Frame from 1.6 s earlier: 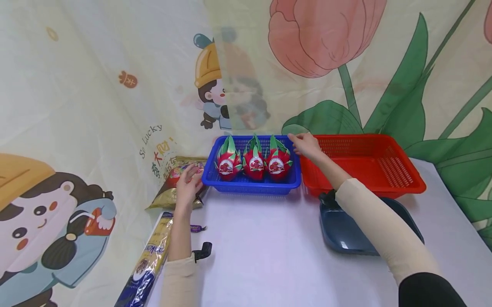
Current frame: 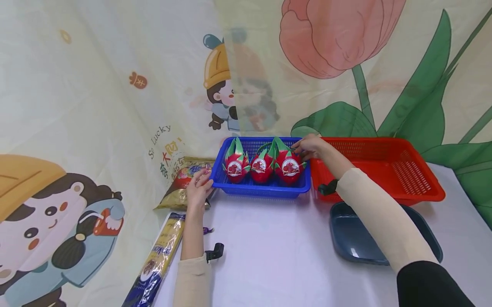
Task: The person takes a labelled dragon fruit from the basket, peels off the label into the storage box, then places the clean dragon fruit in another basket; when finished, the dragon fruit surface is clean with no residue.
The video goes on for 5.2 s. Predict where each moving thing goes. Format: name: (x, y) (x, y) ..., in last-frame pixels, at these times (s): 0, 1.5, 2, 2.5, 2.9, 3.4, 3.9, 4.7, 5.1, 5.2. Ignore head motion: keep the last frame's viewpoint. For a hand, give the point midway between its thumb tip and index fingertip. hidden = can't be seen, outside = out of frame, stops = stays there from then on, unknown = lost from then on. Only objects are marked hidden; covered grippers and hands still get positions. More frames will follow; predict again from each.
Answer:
red dragon fruit: (289, 165) (292, 182) (289, 207) (288, 229) (289, 236) stops
round red and white label: (290, 167) (296, 188) (295, 215) (292, 240) (292, 247) (296, 245) (292, 242) (286, 242) (288, 242) (290, 243)
left hand: (206, 174) (207, 174) (208, 174) (208, 175) (209, 177) (227, 186) (279, 206) (275, 208) stops
right hand: (293, 149) (301, 162) (300, 186) (298, 208) (300, 216) (300, 214) (298, 213) (299, 222) stops

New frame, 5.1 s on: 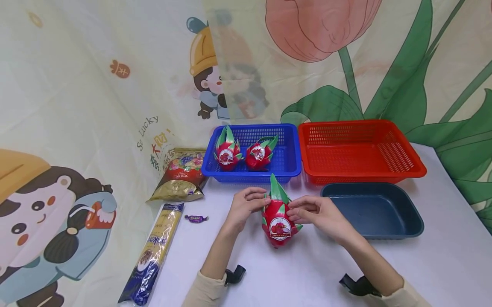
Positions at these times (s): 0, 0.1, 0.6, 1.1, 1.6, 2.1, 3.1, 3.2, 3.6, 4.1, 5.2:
round red and white label: (280, 228) (281, 228) (287, 226) (289, 226) (288, 226) (288, 226) (300, 211) (305, 209) (328, 198) (339, 197) (338, 206)
right hand: (290, 210) (290, 211) (291, 211) (293, 214) (292, 215) (291, 215) (304, 201) (310, 199) (331, 188) (341, 187) (339, 197)

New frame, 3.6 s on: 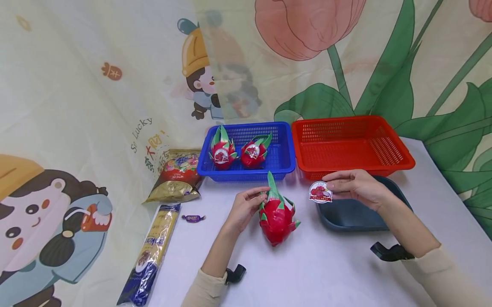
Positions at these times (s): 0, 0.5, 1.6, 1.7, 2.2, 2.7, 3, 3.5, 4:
round red and white label: (321, 192) (331, 191) (331, 200) (331, 200) (328, 203) (330, 210) stops
right hand: (324, 183) (334, 182) (333, 192) (333, 191) (333, 191) (332, 185) (315, 183) (285, 189) (274, 200)

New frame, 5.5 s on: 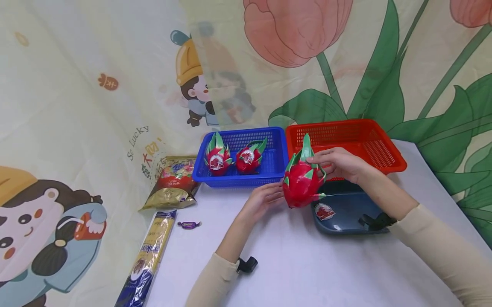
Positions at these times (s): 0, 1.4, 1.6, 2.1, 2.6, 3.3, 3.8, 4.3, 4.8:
red dragon fruit: (301, 181) (315, 146) (312, 147) (305, 146) stops
left hand: (279, 186) (293, 174) (294, 173) (293, 172) (294, 173) (291, 174) (268, 182) (237, 181) (215, 180)
right hand: (309, 160) (317, 130) (316, 129) (306, 131) (305, 131) (305, 114) (283, 121) (264, 136) (262, 139)

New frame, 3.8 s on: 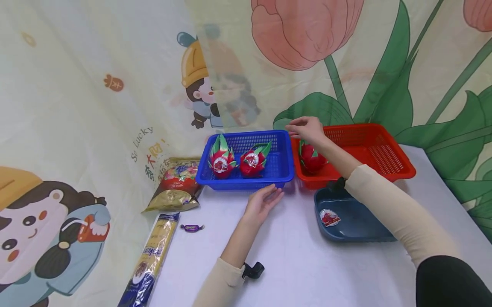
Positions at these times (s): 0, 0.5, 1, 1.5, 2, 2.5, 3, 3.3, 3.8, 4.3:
round red and white label: (251, 159) (251, 159) (251, 159) (251, 159) (247, 157) (245, 160) (252, 153) (255, 150) (257, 151) (260, 158)
left hand: (273, 186) (241, 184) (218, 183) stops
right hand: (288, 124) (269, 138) (266, 141) (259, 146) (261, 149) (257, 150) (267, 142) (271, 137) stops

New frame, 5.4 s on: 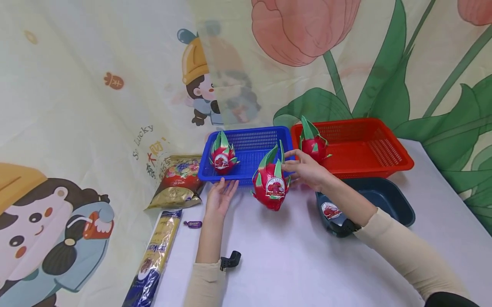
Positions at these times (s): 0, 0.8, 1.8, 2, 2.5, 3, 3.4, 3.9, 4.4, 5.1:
red dragon fruit: (271, 184) (279, 217) (274, 217) (272, 216) stops
round red and white label: (275, 188) (284, 221) (277, 216) (275, 216) (270, 215) (270, 214) (271, 215) (270, 216) (271, 214) (273, 213)
left hand: (221, 178) (221, 179) (221, 178) (225, 180) (258, 191) stops
right hand: (283, 161) (286, 192) (282, 196) (280, 196) (278, 197) (279, 198) (278, 202) stops

